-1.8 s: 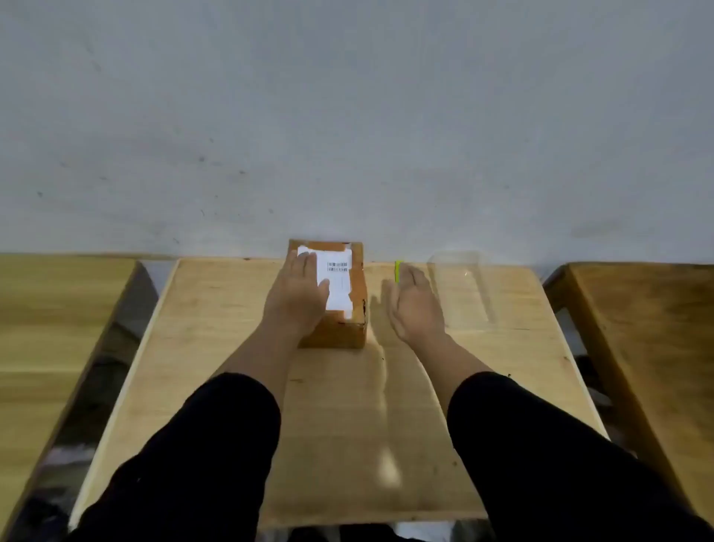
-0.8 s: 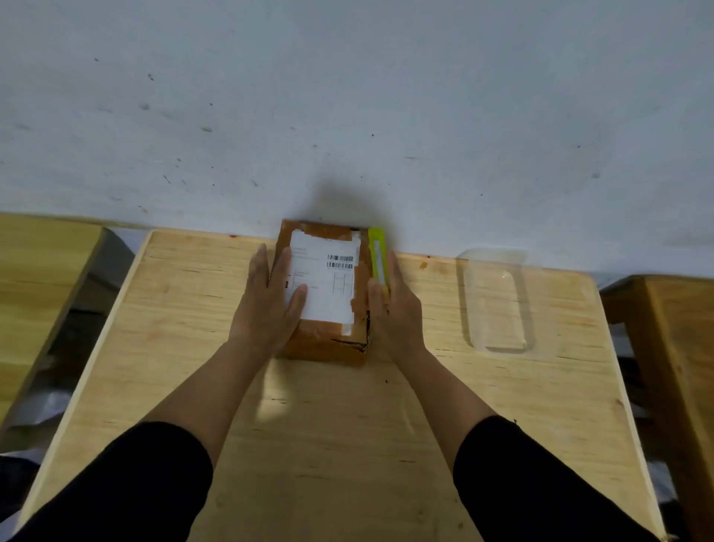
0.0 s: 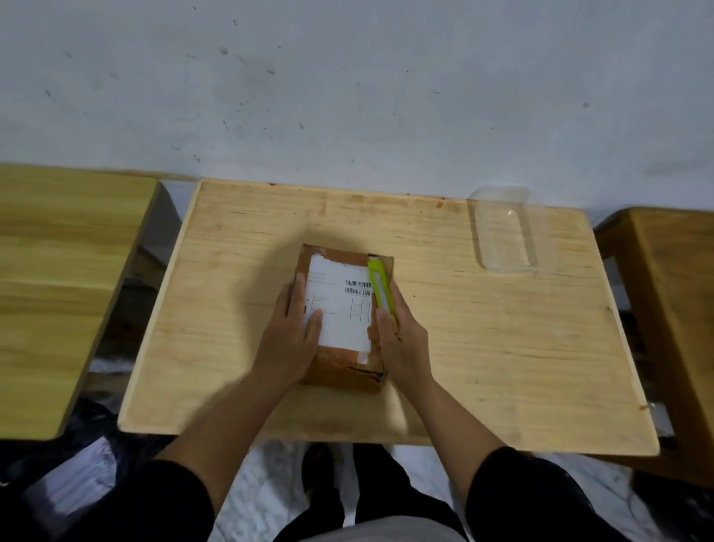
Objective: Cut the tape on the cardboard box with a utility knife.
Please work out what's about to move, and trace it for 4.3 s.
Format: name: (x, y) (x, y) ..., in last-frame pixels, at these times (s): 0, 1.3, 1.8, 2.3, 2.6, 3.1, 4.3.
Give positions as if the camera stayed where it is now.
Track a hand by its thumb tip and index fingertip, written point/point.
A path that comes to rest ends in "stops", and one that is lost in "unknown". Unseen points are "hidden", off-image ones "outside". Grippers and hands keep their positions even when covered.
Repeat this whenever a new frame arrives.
brown cardboard box with white label: (340, 316) (340, 328) (343, 323) (344, 325) (345, 324) (336, 327) (332, 330)
green and yellow utility knife: (380, 288) (372, 258) (360, 245) (372, 250) (400, 255) (398, 280) (343, 379)
left hand: (318, 307)/(297, 269) (313, 284)/(296, 254) (310, 282)/(295, 253) (308, 282)/(295, 253) (306, 280)/(293, 251) (306, 289)/(294, 258) (288, 326)/(283, 290)
right hand: (382, 308)/(391, 276) (384, 260)/(369, 244) (376, 242)/(353, 235) (384, 244)/(362, 240) (409, 252)/(387, 247) (411, 279)/(389, 268) (358, 378)/(331, 362)

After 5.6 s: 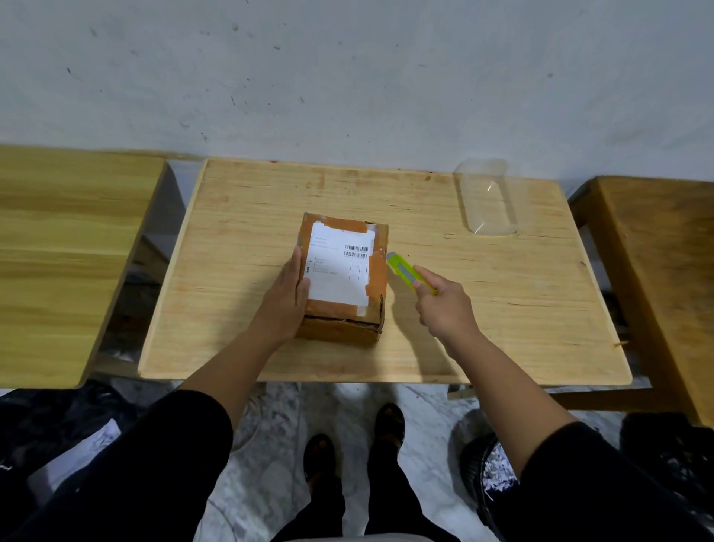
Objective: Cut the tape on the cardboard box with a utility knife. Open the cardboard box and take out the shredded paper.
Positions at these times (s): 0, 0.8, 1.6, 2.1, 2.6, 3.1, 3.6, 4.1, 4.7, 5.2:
green and yellow utility knife: (409, 274) (411, 272) (407, 288) (403, 311) (396, 281) (387, 283) (386, 294) (400, 279) (438, 212) (436, 203)
right hand: (418, 279)/(413, 263) (420, 277)/(415, 261) (420, 289)/(411, 274) (417, 312)/(404, 299) (403, 283)/(404, 273) (388, 298)/(390, 272) (389, 313)/(393, 279) (408, 306)/(414, 272) (440, 222)/(448, 212) (421, 209)/(426, 196)

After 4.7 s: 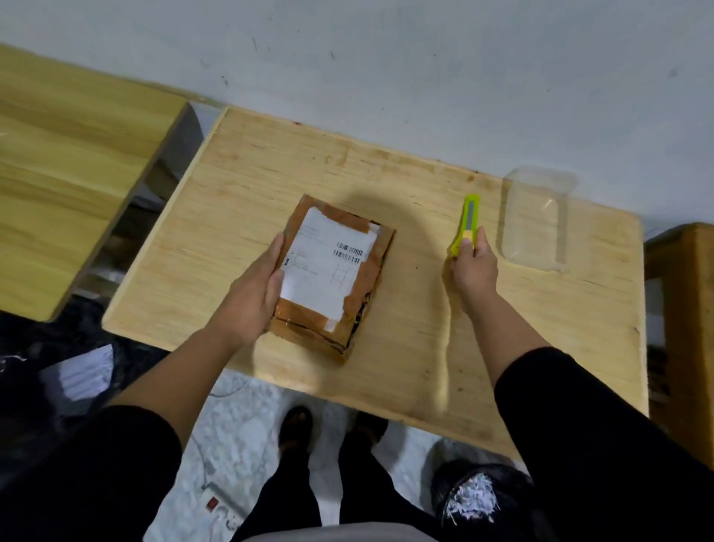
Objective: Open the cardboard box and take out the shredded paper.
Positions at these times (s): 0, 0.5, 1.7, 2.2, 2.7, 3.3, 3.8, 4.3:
brown cardboard box with white label: (330, 276) (341, 273) (336, 310) (306, 339) (337, 280) (367, 230) stops
bunch of white shredded paper: hidden hidden hidden (292, 349) (292, 349) (351, 289) (359, 293) (355, 280)
left hand: (283, 269)/(280, 230) (278, 268)/(275, 236) (318, 264)/(310, 222) (323, 332)/(299, 264) (326, 325)/(292, 258) (355, 326)/(351, 240) (359, 331)/(352, 242) (357, 300)/(352, 246)
right hand: (464, 238)/(480, 227) (443, 219)/(456, 203) (385, 330)/(430, 310) (387, 325)/(431, 299) (416, 243)/(454, 210) (374, 295)/(397, 245) (365, 338)/(377, 252) (359, 313)/(371, 250)

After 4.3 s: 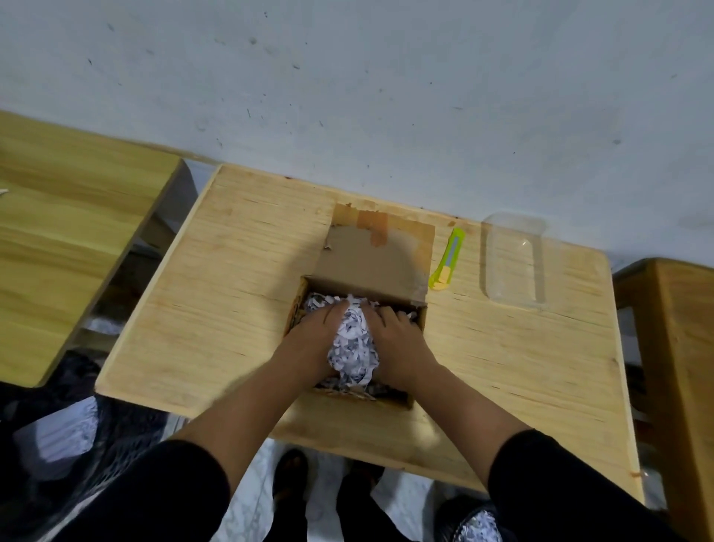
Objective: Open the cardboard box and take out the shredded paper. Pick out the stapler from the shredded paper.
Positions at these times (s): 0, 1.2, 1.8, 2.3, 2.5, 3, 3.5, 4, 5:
brown cardboard box with white label: (364, 300) (364, 300) (364, 300) (364, 300) (364, 300) (364, 300) (364, 300) (364, 300) (351, 333)
bunch of white shredded paper: (354, 344) (356, 342) (366, 330) (517, 366) (554, 383) (530, 382) (528, 381) (530, 374) (530, 374)
left hand: (353, 349)/(345, 296) (350, 354)/(346, 280) (358, 341)/(362, 263) (488, 363)/(510, 297) (540, 390)/(554, 329) (526, 409)/(533, 336) (550, 379)/(531, 341) (476, 355)/(473, 324) (290, 345)/(286, 305)
right hand: (354, 362)/(363, 298) (351, 369)/(365, 290) (358, 355)/(374, 273) (500, 402)/(529, 317) (548, 416)/(568, 340) (540, 412)/(560, 347) (553, 379)/(552, 348) (522, 372)/(512, 338) (365, 396)/(335, 340)

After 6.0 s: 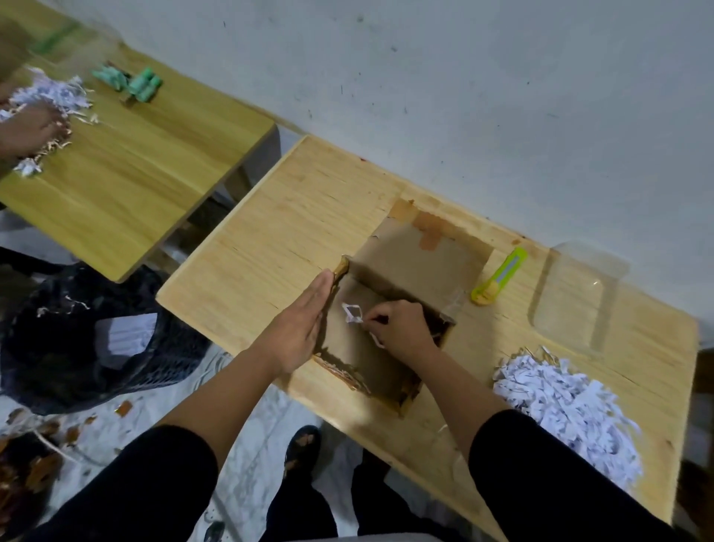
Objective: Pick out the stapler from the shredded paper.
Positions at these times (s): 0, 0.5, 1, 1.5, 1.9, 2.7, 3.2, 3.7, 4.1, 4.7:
bunch of white shredded paper: (569, 419) (569, 419) (569, 419) (549, 415) (527, 408) (522, 408) (523, 410) (531, 419) (532, 408) (519, 411)
few loose white paper strips: (359, 320) (394, 322) (529, 404) hidden hidden hidden hidden hidden hidden hidden
left hand: (324, 312)/(331, 268) (318, 310)/(327, 270) (367, 333)/(383, 293) (546, 452)/(569, 408) (490, 389)/(515, 375) (496, 390)/(504, 363) (538, 440)/(540, 423) (533, 406)/(555, 394) (543, 439)/(545, 422) (552, 437)/(524, 396)
right hand: (365, 318)/(362, 316) (395, 311)/(393, 307) (539, 406)/(535, 403) (563, 442)/(578, 412) (598, 436)/(595, 425) (611, 458)/(616, 435) (557, 454)/(560, 431) (591, 440)/(617, 413) (572, 454)/(561, 435) (561, 439)/(567, 414)

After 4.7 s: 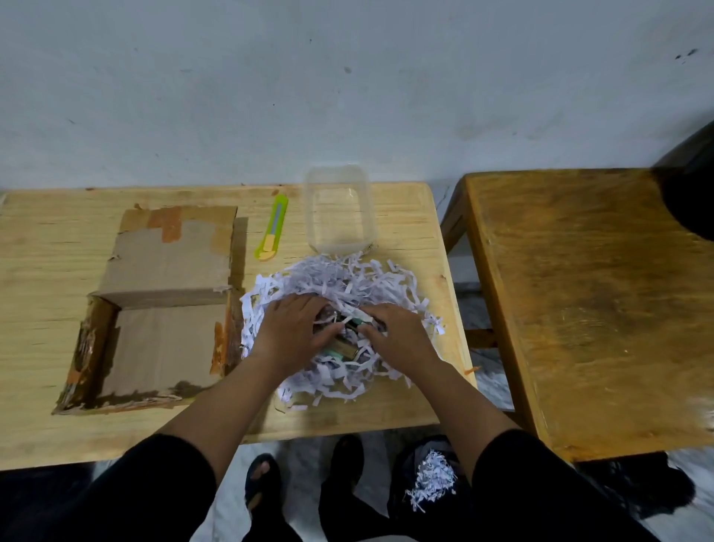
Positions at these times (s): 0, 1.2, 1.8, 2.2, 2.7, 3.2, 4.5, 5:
mint green stapler: hidden (361, 321) (361, 320) (356, 316) (360, 319) (347, 317) (385, 299) (408, 235)
left hand: (346, 324)/(327, 309) (350, 324)/(345, 291) (343, 324)/(339, 294) (341, 321)/(334, 297) (339, 318)/(337, 293) (322, 314)/(338, 297) (314, 302)/(330, 296) (329, 306)/(334, 297)
right hand: (360, 322)/(361, 301) (369, 340)/(375, 318) (368, 331)/(384, 311) (364, 333)/(374, 308) (372, 334)/(385, 313) (357, 335)/(386, 299) (399, 326)/(416, 304) (414, 256)/(434, 248)

